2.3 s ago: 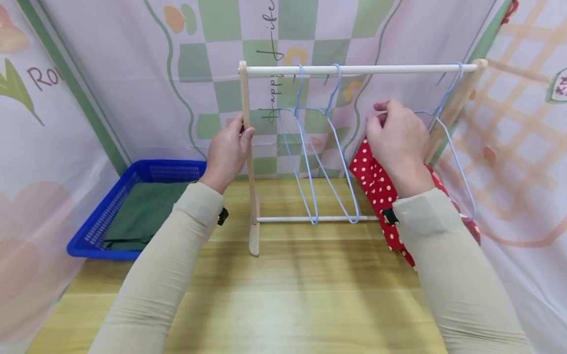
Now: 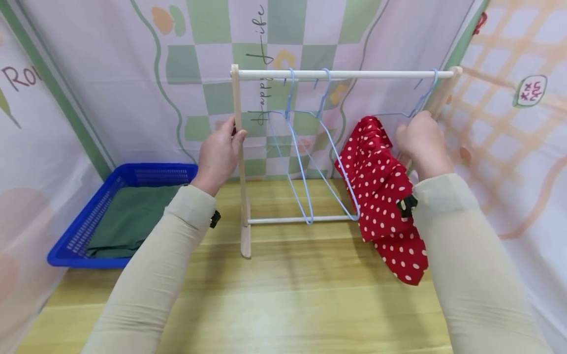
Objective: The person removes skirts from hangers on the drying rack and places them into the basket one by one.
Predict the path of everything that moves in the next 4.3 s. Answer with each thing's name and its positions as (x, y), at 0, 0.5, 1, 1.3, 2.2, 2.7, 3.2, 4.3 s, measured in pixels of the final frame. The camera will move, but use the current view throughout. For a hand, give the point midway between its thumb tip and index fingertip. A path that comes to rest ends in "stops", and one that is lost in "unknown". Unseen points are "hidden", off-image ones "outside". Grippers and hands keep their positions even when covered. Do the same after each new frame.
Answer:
red polka-dot skirt: (381, 195) (380, 194) (383, 196) (376, 196) (371, 199) (363, 195) (360, 197) (338, 202)
light blue wire hanger: (415, 149) (414, 149) (405, 151) (399, 152) (387, 153) (380, 153) (377, 154) (353, 157)
right hand: (423, 124) (421, 119) (415, 115) (408, 117) (392, 120) (386, 122) (382, 123) (357, 123)

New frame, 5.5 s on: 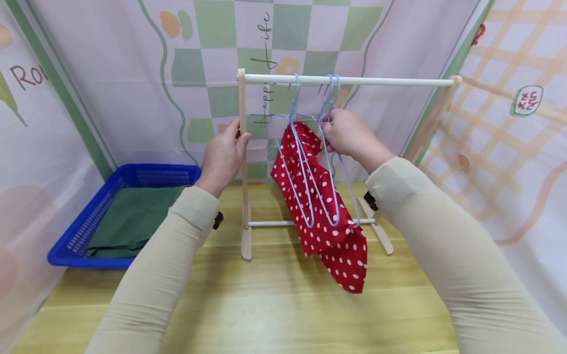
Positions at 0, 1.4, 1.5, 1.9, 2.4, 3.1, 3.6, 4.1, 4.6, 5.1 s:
light blue wire hanger: (335, 162) (322, 162) (322, 163) (323, 163) (326, 162) stops
left hand: (261, 131) (261, 130) (261, 130) (261, 130) (261, 129) (259, 131) (254, 137) (269, 155) (288, 185) (294, 196)
right hand: (335, 126) (320, 126) (319, 126) (321, 126) (325, 125) (332, 126) stops

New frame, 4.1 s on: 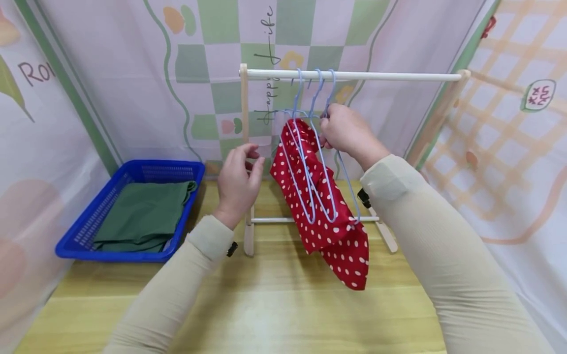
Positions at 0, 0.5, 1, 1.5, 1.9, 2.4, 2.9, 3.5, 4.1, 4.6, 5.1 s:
left hand: (272, 152) (291, 182) (297, 193) (297, 198) (294, 195) (283, 185) (285, 186) (284, 190) (284, 191) (282, 191) (285, 195)

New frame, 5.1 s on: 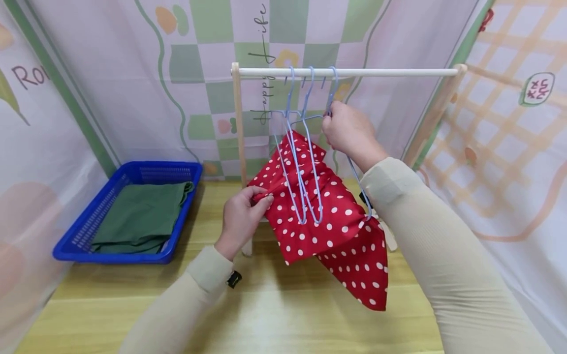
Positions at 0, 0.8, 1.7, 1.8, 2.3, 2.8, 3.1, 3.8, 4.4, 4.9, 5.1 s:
red polka-dot skirt: (317, 211) (321, 217) (308, 206) (306, 206) (299, 206) (292, 206) (284, 204) (265, 209) (241, 218) (195, 257) (187, 249)
left hand: (282, 196) (285, 198) (267, 193) (263, 193) (249, 198) (237, 201) (225, 200) (192, 197) (165, 179) (176, 171) (177, 165)

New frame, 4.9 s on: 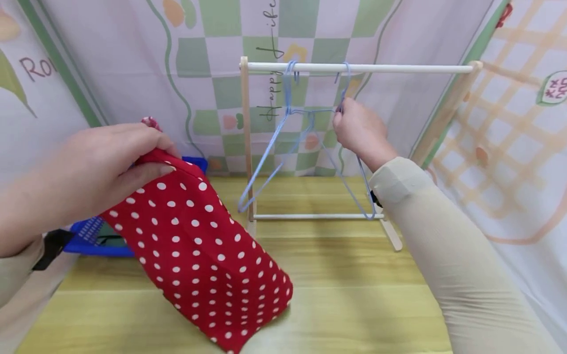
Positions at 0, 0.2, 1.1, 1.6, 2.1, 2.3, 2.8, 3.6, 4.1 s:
red polka-dot skirt: (202, 254) (193, 245) (183, 222) (207, 216) (182, 201) (170, 193) (166, 182) (149, 190) (150, 197)
left hand: (184, 167) (185, 161) (149, 121) (156, 99) unknown

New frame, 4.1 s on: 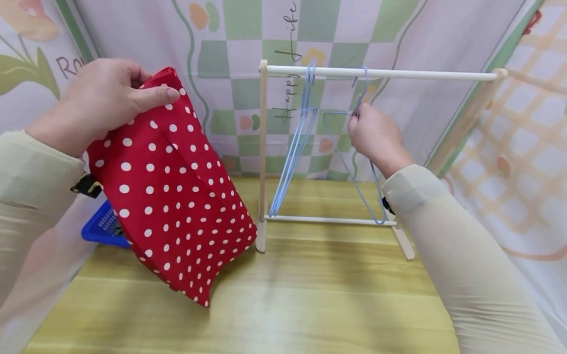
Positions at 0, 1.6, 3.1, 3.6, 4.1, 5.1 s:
red polka-dot skirt: (170, 192) (189, 166) (169, 181) (168, 185) (167, 189) (183, 197)
left hand: (176, 96) (157, 72) (106, 120) unknown

